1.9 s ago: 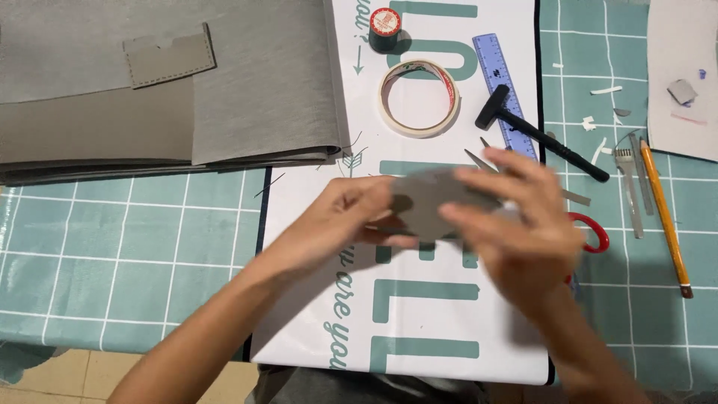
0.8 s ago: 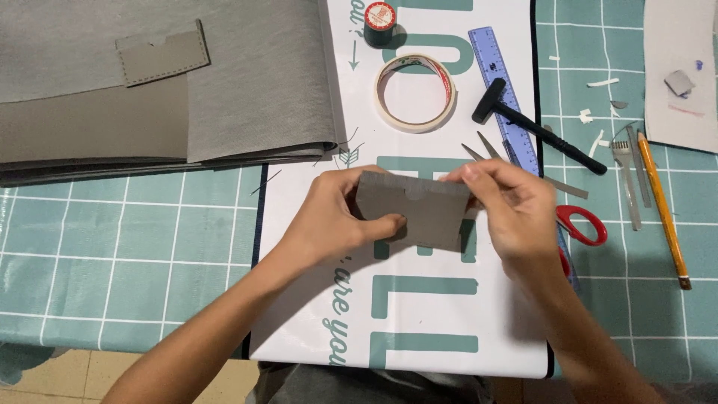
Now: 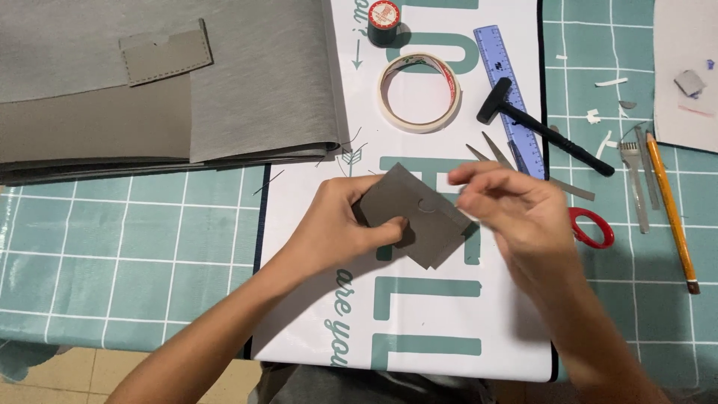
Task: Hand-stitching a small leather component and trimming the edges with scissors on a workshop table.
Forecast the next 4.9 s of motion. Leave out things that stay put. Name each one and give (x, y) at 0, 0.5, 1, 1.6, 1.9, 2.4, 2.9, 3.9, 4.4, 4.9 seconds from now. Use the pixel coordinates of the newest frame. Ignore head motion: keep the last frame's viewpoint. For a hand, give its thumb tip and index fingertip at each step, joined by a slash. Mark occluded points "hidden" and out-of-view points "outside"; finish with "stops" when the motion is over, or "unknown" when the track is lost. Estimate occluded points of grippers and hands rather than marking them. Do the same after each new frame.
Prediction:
gray leather card holder: (417, 215) (410, 205) (418, 223) (410, 240) (406, 222) (389, 207) (379, 212) (379, 239) (382, 243) (377, 238)
red-handled scissors: (534, 199) (534, 199) (534, 199) (534, 199) (534, 199) (531, 203) (561, 219) (428, 239) stops
left hand: (400, 222)/(404, 221) (410, 215)/(408, 193) (420, 220)/(395, 219) (428, 232)/(418, 222) (419, 220)/(417, 194) (398, 195)/(394, 182) (401, 198)/(390, 186) (411, 209)/(373, 227) (413, 211)/(376, 230) (409, 211)/(384, 222)
right hand: (465, 201)/(465, 198) (459, 210)/(442, 213) (443, 208)/(450, 226) (456, 190)/(441, 191) (498, 168)/(461, 175) (560, 267)/(579, 210) (566, 268)/(585, 232) (423, 336)/(414, 258) (418, 334)/(418, 262) (419, 328)/(436, 273)

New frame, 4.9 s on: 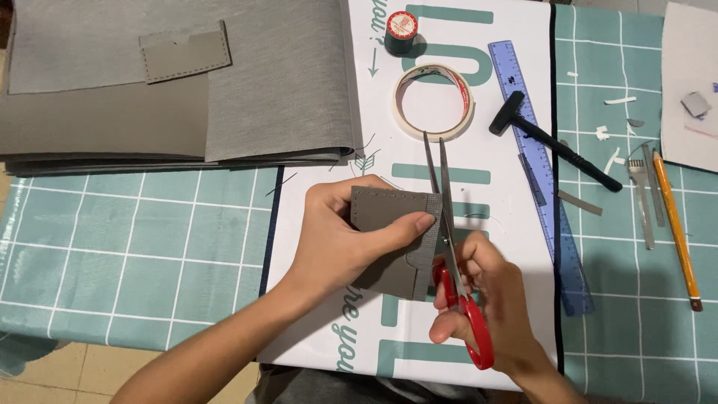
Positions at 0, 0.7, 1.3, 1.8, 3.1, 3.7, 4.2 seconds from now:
gray leather card holder: (395, 242) (388, 238) (385, 243) (378, 244) (372, 256) (378, 236) (429, 230)
red-handled scissors: (447, 244) (447, 248) (447, 251) (450, 263) (452, 278) (492, 233) (537, 173)
left hand: (429, 217)/(402, 227) (424, 204)/(376, 241) (428, 220)/(410, 236) (424, 230)/(393, 252) (422, 258)/(374, 271) (423, 217)/(396, 238) (418, 210)/(407, 198)
right hand: (434, 334)/(447, 280) (432, 339)/(450, 282) (439, 344)/(448, 283) (441, 357)/(462, 295) (470, 385)/(474, 311) (476, 258)/(458, 259) (468, 246)/(490, 216)

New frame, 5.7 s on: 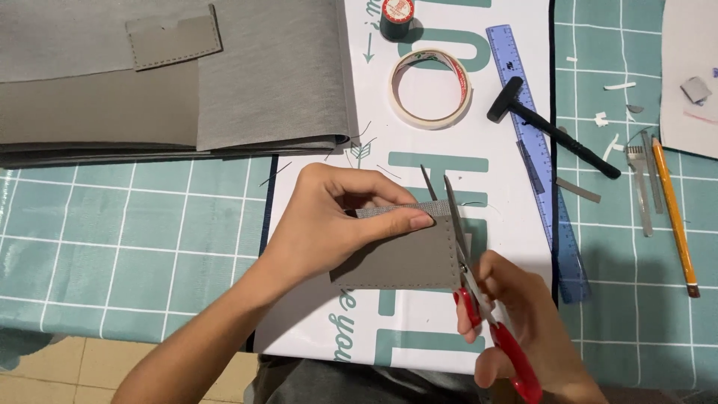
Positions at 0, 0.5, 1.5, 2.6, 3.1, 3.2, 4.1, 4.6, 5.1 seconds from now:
gray leather card holder: (397, 246) (397, 255) (400, 262) (394, 267) (393, 268) (393, 268) (422, 214) (402, 198) (410, 212)
red-handled scissors: (466, 270) (467, 260) (468, 259) (469, 267) (470, 268) (469, 268) (490, 232) (473, 237) (483, 243)
left hand: (426, 220)/(418, 215) (433, 230)/(422, 227) (432, 235)/(424, 232) (434, 237)/(423, 238) (432, 239)/(423, 238) (431, 242)/(423, 238) (425, 223)/(405, 229) (421, 198)/(390, 216) (427, 213)/(397, 227)
right hand: (480, 361)/(485, 308) (478, 352)/(475, 302) (467, 360)/(463, 302) (448, 372)/(484, 308) (442, 354)/(473, 305) (447, 357)/(475, 308) (454, 300)/(442, 255) (462, 315)/(442, 287) (462, 320)/(447, 307)

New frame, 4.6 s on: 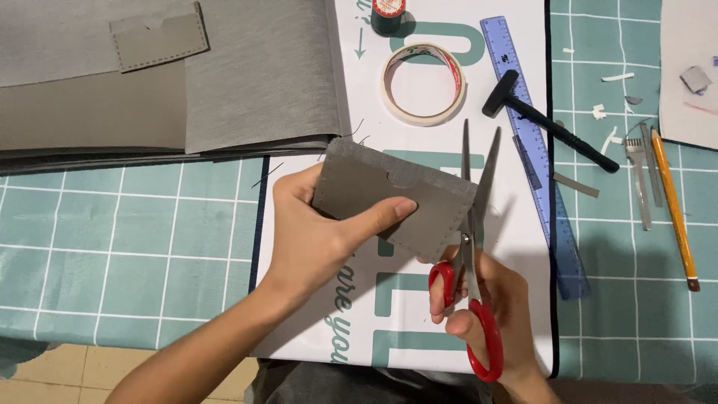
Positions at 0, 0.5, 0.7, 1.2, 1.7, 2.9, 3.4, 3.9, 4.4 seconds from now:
gray leather card holder: (394, 200) (402, 214) (402, 214) (400, 215) (400, 217) (407, 167) (378, 174) (384, 180) (385, 181)
red-handled scissors: (468, 238) (478, 243) (479, 244) (484, 250) (486, 255) (480, 242) (461, 252) (469, 256) (473, 262)
left hand: (413, 200)/(382, 218) (420, 215)/(389, 230) (419, 216)/(392, 227) (415, 216)/(389, 221) (416, 220)/(386, 227) (386, 206)/(401, 169) (416, 216)/(378, 245) (422, 224)/(373, 254) (420, 227)/(383, 243)
right hand: (456, 320)/(438, 288) (456, 325)/(443, 309) (453, 328)/(447, 307) (462, 333)/(457, 295) (472, 352)/(458, 292) (451, 320)/(449, 292) (445, 341)/(441, 290) (455, 345)/(445, 295) (446, 337)/(460, 309)

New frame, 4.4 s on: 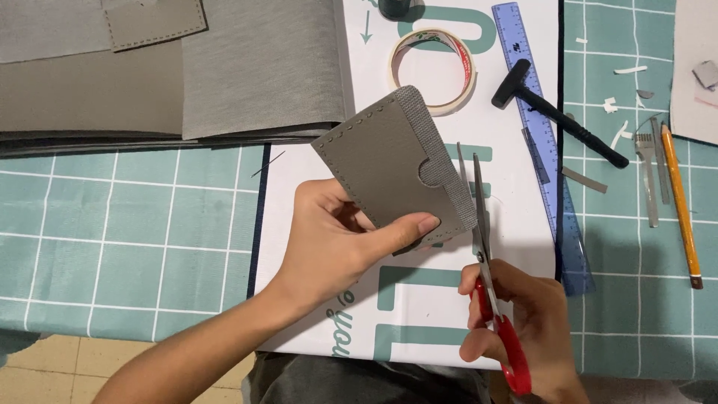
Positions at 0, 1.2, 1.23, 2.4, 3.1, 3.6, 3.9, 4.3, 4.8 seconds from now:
gray leather card holder: (396, 171) (401, 177) (401, 177) (427, 206) (393, 188) (398, 199) stops
red-handled scissors: (481, 256) (481, 254) (485, 255) (588, 184) (467, 242) (468, 235) (476, 233) (475, 232) (480, 228)
left hand: (432, 220)/(393, 236) (433, 227)/(408, 232) (432, 227)/(408, 231) (451, 243)/(431, 240) (432, 215)/(408, 228) (432, 219)/(403, 234) (432, 219)/(405, 231) (435, 225)/(410, 237) (435, 224)/(410, 236)
right hand: (453, 332)/(466, 303) (456, 334)/(466, 302) (459, 334)/(464, 301) (484, 235)/(498, 202) (455, 352)/(423, 273) (447, 342)/(432, 252) (456, 340)/(437, 270) (450, 335)/(436, 252) (446, 314)/(444, 277)

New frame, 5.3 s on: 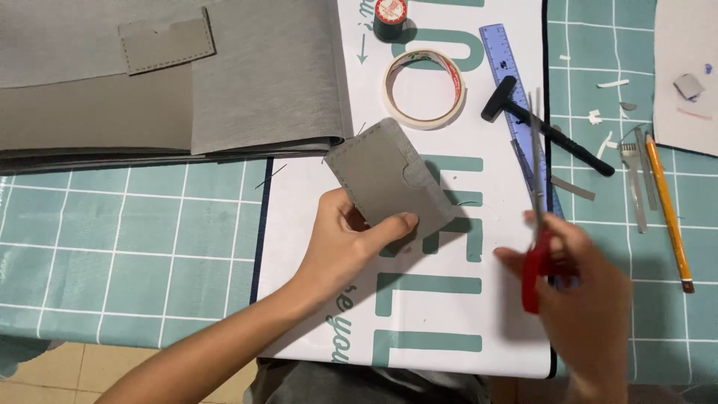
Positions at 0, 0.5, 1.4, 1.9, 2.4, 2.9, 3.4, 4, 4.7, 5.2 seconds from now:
gray leather card holder: (389, 183) (407, 202) (410, 208) (431, 219) (431, 238) (433, 254) (434, 243) (444, 253) (439, 251) (436, 252)
red-handled scissors: (537, 204) (583, 186) (571, 183) (519, 180) (506, 189) (533, 171) (468, 269) (478, 271) stops
left hand: (414, 216)/(399, 233) (428, 233)/(407, 233) (407, 210)/(407, 191) (436, 233)/(438, 186) (427, 236)/(439, 211) (423, 243)/(418, 230) (423, 238)/(417, 214) (429, 250)/(413, 192) (433, 248)/(407, 191) (436, 249)/(400, 197)
right hand: (499, 264)/(532, 219) (597, 240)/(612, 198) (592, 235)/(599, 204) (469, 263)/(486, 217) (469, 260)/(493, 225) (482, 246)/(510, 210) (447, 347)/(495, 287) (450, 328)/(516, 267) (447, 326)/(506, 277) (445, 343)/(503, 280)

